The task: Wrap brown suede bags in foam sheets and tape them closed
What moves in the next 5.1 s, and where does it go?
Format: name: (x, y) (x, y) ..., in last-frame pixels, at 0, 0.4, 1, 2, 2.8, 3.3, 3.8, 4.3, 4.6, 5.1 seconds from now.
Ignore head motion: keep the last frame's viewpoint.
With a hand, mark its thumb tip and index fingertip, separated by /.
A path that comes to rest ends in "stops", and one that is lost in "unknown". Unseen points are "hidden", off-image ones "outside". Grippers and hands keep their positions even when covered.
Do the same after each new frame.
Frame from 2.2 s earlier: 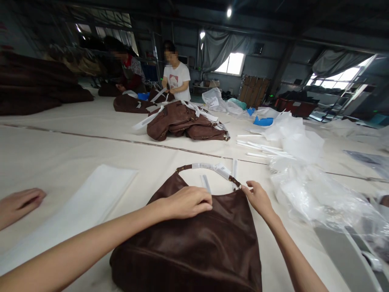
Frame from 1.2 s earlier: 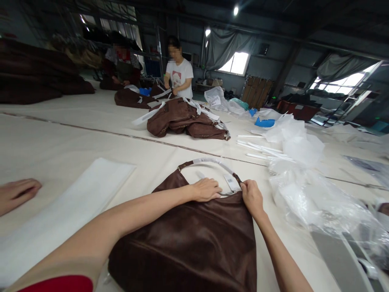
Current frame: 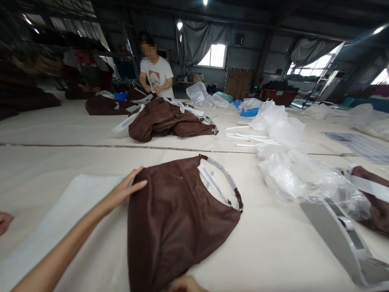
brown suede shoulder bag: (173, 223) (173, 221) (177, 212) (161, 198) (168, 177) (169, 177) (169, 178) (163, 212) (164, 213) (162, 215)
small white foam sheet: hidden hidden hidden hidden hidden hidden hidden (282, 237) (262, 202) (236, 212)
left hand: (143, 179)/(139, 169) (204, 165)/(206, 165) (216, 164)/(218, 168) (224, 204)/(220, 208) (222, 210)/(223, 211) (222, 209)/(223, 210) (223, 209)/(224, 210) (225, 207)/(227, 205) (223, 205)/(225, 206) (222, 207)/(223, 215)

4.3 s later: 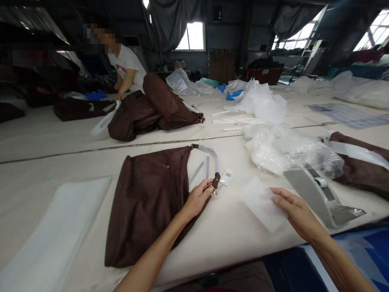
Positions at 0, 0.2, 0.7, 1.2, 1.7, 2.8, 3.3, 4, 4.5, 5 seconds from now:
small white foam sheet: (264, 204) (246, 177) (222, 190) (216, 190) (213, 182) (219, 191) (211, 187) (209, 185) (212, 189) (210, 195)
left hand: (212, 188)/(215, 186) (208, 187)/(212, 187) (208, 188)/(210, 196) (209, 188)/(211, 198) (212, 187)/(209, 194) (208, 187)/(212, 184) (212, 188)/(217, 195) (214, 193)/(221, 195) (213, 198)/(219, 201) (206, 200)/(205, 195)
right hand: (274, 196)/(268, 192) (254, 173)/(251, 169) (219, 181)/(216, 178) (217, 180)/(213, 178) (217, 175)/(218, 173) (230, 194)/(226, 179) (213, 186)/(216, 186) (200, 178)/(207, 176) (220, 194)/(210, 183) (216, 193)/(208, 196)

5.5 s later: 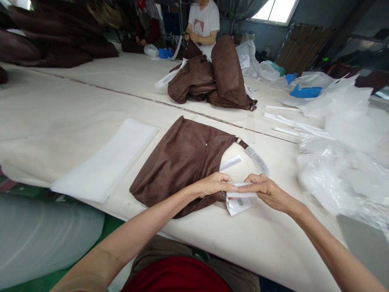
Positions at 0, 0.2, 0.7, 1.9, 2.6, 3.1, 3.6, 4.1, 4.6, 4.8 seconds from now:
brown suede shoulder bag: (181, 166) (180, 166) (196, 153) (207, 154) (182, 164) (186, 165) (189, 163) (186, 164) (184, 173) (184, 173)
small white foam sheet: (241, 191) (242, 192) (249, 189) (251, 189) (241, 186) (241, 185) (240, 182) (242, 188) (251, 204) (251, 204)
piece of clear tape: hidden hidden hidden outside (235, 193) (236, 190) (235, 187) (238, 191) hidden hidden
left hand: (240, 193)/(231, 191) (240, 195)/(234, 192) (243, 190)/(235, 192) (245, 191)/(237, 190) (239, 190)/(233, 191) (236, 186)/(232, 190) (236, 187)/(233, 188) (240, 192)/(239, 181) (220, 168)/(221, 165) (226, 139)/(226, 138)
right hand: (248, 189)/(236, 191) (252, 187)/(242, 173) (364, 255)/(356, 245) outside (239, 191)/(237, 200) (239, 192)/(235, 197) (236, 186)/(234, 189) (242, 192)/(239, 195) (258, 213)/(255, 224) (277, 194)/(274, 200)

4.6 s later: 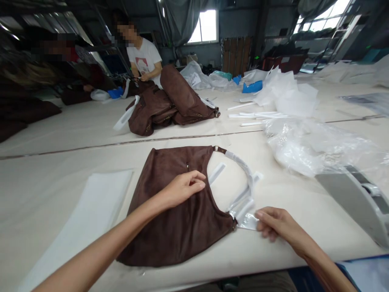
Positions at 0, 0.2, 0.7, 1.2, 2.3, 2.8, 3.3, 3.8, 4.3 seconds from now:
brown suede shoulder bag: (171, 207) (171, 207) (176, 200) (174, 212) (182, 196) (182, 196) (179, 184) (177, 210) (181, 234)
small white foam sheet: hidden hidden hidden hidden hidden hidden hidden (330, 199) (232, 188)
small white foam sheet: hidden hidden hidden hidden hidden hidden hidden (314, 170) (313, 189)
left hand: (206, 185)/(206, 181) (202, 154)/(202, 152) (211, 152)/(209, 151) (213, 164)/(212, 170) (223, 174)/(216, 178) (222, 174)/(215, 179) (221, 174)/(214, 179) (223, 175)/(217, 177) (214, 172)/(215, 170)
right hand: (256, 210)/(259, 221) (264, 183)/(265, 189) (239, 157)/(237, 159) (249, 160)/(241, 152) (296, 165)/(295, 157) (307, 155)/(303, 153) (306, 151)/(299, 147) (349, 178)/(348, 169) (234, 171)/(236, 177)

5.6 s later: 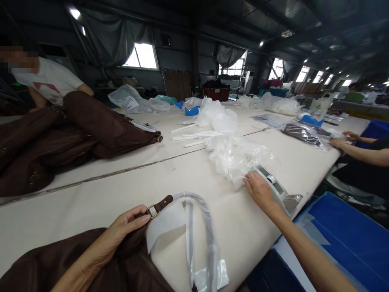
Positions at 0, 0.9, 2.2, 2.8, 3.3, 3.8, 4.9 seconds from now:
brown suede shoulder bag: (91, 268) outside outside outside outside outside outside
small white foam sheet: (165, 225) (162, 236) (155, 223) (156, 216) (159, 215) (156, 215) (155, 224)
small white foam sheet: (244, 180) (246, 198) stops
left hand: (151, 217)/(147, 222) (147, 221)/(143, 224) (148, 232)/(156, 223) (152, 231)/(158, 221) (156, 228)/(157, 220) (149, 225)/(152, 221) (141, 223)/(150, 222)
right hand: (243, 179)/(244, 178) (166, 227)/(162, 231) (160, 219)/(163, 214) (176, 224)/(168, 230) (167, 217)/(169, 219) (162, 211)/(169, 211) (162, 221)/(153, 228)

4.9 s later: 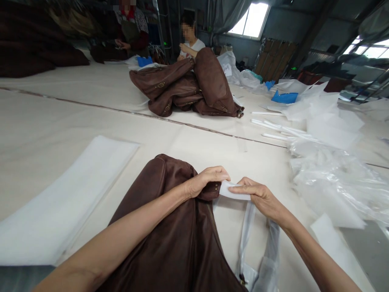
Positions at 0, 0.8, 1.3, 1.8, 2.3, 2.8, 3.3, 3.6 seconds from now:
brown suede shoulder bag: (170, 235) (214, 212) (215, 210) (189, 222) (183, 230) (183, 222) (187, 215) (186, 214)
small white foam sheet: (235, 191) (256, 184) (250, 183) (252, 188) (248, 189) (246, 189) (244, 185) (245, 189)
piece of clear tape: hidden hidden outside outside (250, 192) (245, 191) (244, 188) (245, 191)
left hand: (226, 181)/(229, 184) (258, 190)/(241, 186) (253, 190)/(237, 185) (250, 193)/(241, 192) (245, 191)/(237, 192) (242, 188)/(237, 191) (241, 188)/(235, 190) (242, 192)/(238, 184)
right hand: (242, 193)/(230, 191) outside outside outside (253, 194)/(249, 203) (247, 195)/(242, 200) (245, 189)/(241, 191) (241, 188)/(240, 192)

